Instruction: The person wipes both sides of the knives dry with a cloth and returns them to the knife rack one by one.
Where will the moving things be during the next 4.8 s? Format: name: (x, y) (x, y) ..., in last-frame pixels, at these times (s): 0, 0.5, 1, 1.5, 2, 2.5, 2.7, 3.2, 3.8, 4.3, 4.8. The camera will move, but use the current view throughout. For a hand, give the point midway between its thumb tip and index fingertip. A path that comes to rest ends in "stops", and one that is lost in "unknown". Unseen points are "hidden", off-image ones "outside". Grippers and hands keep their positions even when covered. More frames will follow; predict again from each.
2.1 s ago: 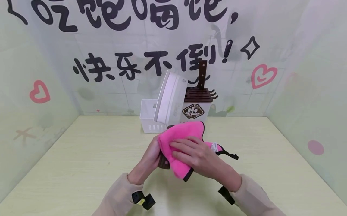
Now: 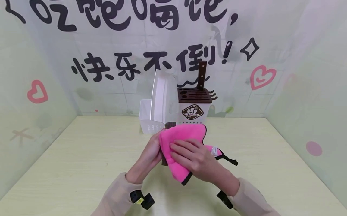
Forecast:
steel cleaver with dark wooden handle: (165, 110) (165, 110) (165, 110) (169, 113) (175, 115) (179, 114) (179, 112) (174, 123) (181, 127) stops
pink cloth with black trim: (185, 149) (183, 158) (183, 157) (186, 146) (188, 138) (189, 134) (190, 132) (197, 121) (210, 111) (214, 109) (214, 109)
left hand: (166, 130) (166, 129) (165, 130) (166, 135) (168, 140) (170, 144) (170, 144) (172, 146) (171, 151) (173, 161) (171, 157)
right hand: (168, 154) (166, 166) (168, 168) (171, 154) (174, 143) (173, 138) (173, 136) (180, 126) (194, 115) (200, 111) (208, 110)

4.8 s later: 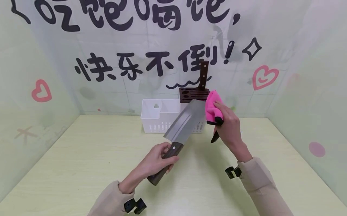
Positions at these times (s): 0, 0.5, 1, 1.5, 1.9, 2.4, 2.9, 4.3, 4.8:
steel cleaver with dark wooden handle: (183, 128) (185, 126) (191, 129) (192, 129) (187, 127) (187, 123) (185, 119) (188, 127) (186, 128)
pink cloth with black trim: (215, 109) (216, 107) (216, 105) (214, 108) (207, 116) (200, 124) (196, 131) (215, 112) (216, 112)
left hand: (173, 156) (173, 148) (171, 146) (173, 144) (172, 140) (170, 138) (166, 135) (164, 144) (162, 145)
right hand: (209, 110) (210, 107) (209, 105) (201, 110) (191, 118) (181, 129) (179, 138) (203, 116) (208, 116)

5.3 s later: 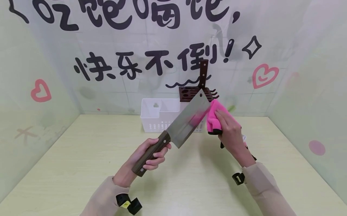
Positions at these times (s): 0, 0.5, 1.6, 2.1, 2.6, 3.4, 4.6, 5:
steel cleaver with dark wooden handle: (184, 127) (182, 126) (182, 134) (182, 132) (184, 130) (189, 134) (188, 127) (186, 127)
pink cloth with black trim: (219, 118) (218, 137) (217, 155) (218, 158) stops
left hand: (159, 144) (158, 145) (167, 156) (166, 158) (170, 157) (171, 148) (189, 109) (192, 101)
right hand: (211, 119) (208, 137) (202, 164) (201, 145) (175, 145) (170, 142) (185, 119) (185, 113)

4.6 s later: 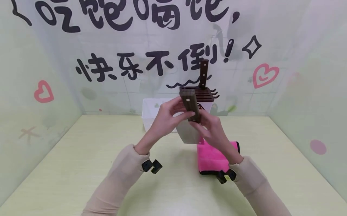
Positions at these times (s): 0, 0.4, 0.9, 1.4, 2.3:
steel cleaver with dark wooden handle: (189, 127) (187, 126) (184, 116) (188, 99) (201, 67)
left hand: (189, 108) (192, 101) (195, 87) (203, 66) (215, 31)
right hand: (185, 118) (185, 113) (185, 101) (194, 82) (206, 43)

